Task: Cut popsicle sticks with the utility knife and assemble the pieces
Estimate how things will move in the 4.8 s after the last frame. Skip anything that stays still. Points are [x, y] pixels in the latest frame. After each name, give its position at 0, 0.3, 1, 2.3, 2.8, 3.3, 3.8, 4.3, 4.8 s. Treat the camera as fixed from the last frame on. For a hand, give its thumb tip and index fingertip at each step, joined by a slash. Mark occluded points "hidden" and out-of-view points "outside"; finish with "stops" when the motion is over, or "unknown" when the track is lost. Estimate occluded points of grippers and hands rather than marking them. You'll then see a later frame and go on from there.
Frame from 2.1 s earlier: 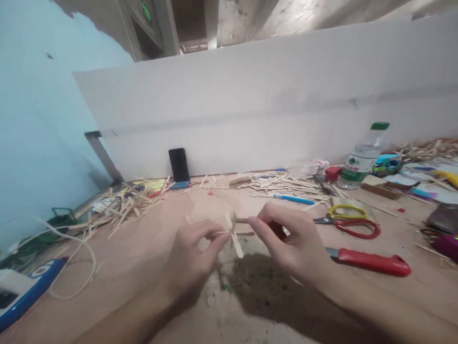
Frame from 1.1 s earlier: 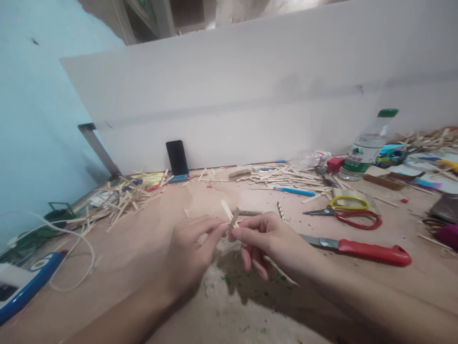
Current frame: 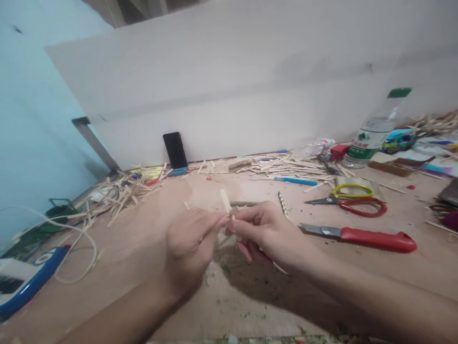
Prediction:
crossed popsicle stick assembly: [229, 212] [230, 216] [229, 213] [238, 234] [238, 247] [230, 217] [232, 224] [234, 222] [232, 228]
left hand: [224, 219]/[230, 223] [223, 222]/[231, 222] [227, 218]/[227, 224] [232, 231]/[235, 240] [232, 244]/[234, 256] [214, 206]/[222, 214] [229, 213]/[229, 232] [224, 222]/[230, 235] [225, 224]/[228, 237]
right hand: [227, 226]/[238, 247] [227, 224]/[246, 251] [234, 218]/[244, 240] [238, 222]/[223, 222] [238, 228]/[223, 235] [242, 221]/[238, 234] [238, 228]/[246, 246] [234, 221]/[234, 239] [235, 216]/[228, 208]

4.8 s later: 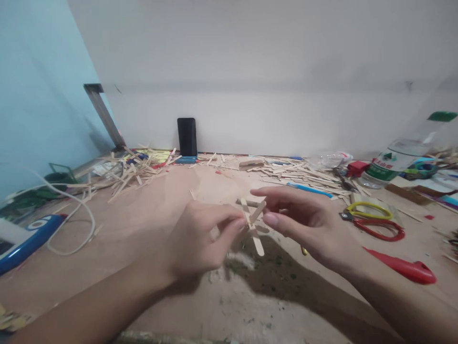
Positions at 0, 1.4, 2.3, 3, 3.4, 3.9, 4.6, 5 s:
crossed popsicle stick assembly: [252, 225] [248, 233] [249, 222] [248, 224] [249, 223] [246, 223] [253, 221] [248, 231]
left hand: [243, 220]/[245, 234] [240, 232]/[246, 251] [241, 219]/[250, 235] [238, 222]/[246, 233] [241, 223]/[247, 235] [243, 226]/[247, 223] [246, 225]/[252, 223] [235, 211]/[240, 221]
right hand: [259, 213]/[249, 203] [247, 219]/[247, 234] [234, 239]/[251, 246] [238, 235]/[242, 236] [246, 225]/[245, 236] [247, 225]/[243, 238] [256, 221]/[257, 234] [248, 247]/[268, 263]

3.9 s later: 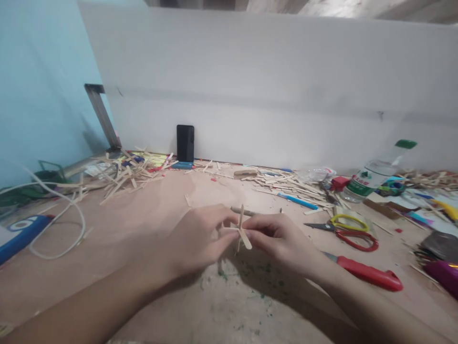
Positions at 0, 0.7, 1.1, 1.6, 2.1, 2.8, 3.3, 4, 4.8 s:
crossed popsicle stick assembly: [241, 231] [248, 229] [243, 238] [249, 230] [250, 218] [246, 224] [247, 220] [250, 222] [253, 225]
short popsicle stick piece: hidden hidden [253, 211] [239, 203] hidden hidden hidden [213, 223] [209, 223]
left hand: [238, 233]/[241, 231] [241, 232]/[247, 231] [232, 219]/[235, 228] [240, 214]/[234, 209] [249, 226]/[239, 227] [248, 232]/[239, 250] [251, 228]/[237, 242] [258, 232]/[234, 253] [257, 234]/[236, 257]
right hand: [241, 233]/[238, 246] [251, 229]/[251, 241] [244, 253]/[260, 269] [252, 231]/[259, 247] [247, 218]/[254, 238] [247, 221]/[245, 242] [247, 220]/[251, 242] [248, 228]/[253, 248] [255, 229]/[265, 251]

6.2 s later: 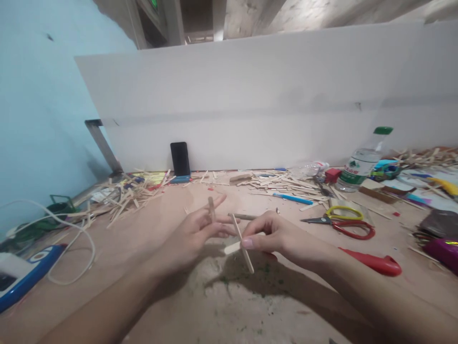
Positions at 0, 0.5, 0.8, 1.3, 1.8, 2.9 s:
crossed popsicle stick assembly: [242, 245] [242, 254] [241, 249] [235, 229] [237, 235] [235, 234]
short popsicle stick piece: [212, 210] [232, 218] hidden hidden hidden hidden
left hand: [229, 224]/[235, 212] [236, 230]/[246, 218] [245, 256]/[258, 228] [232, 228]/[226, 248] [234, 231]/[227, 251] [230, 225]/[228, 245]
right hand: [234, 248]/[250, 261] [238, 253]/[257, 268] [237, 250]/[244, 260] [236, 226]/[241, 242] [230, 243]/[220, 243] [231, 240]/[222, 243]

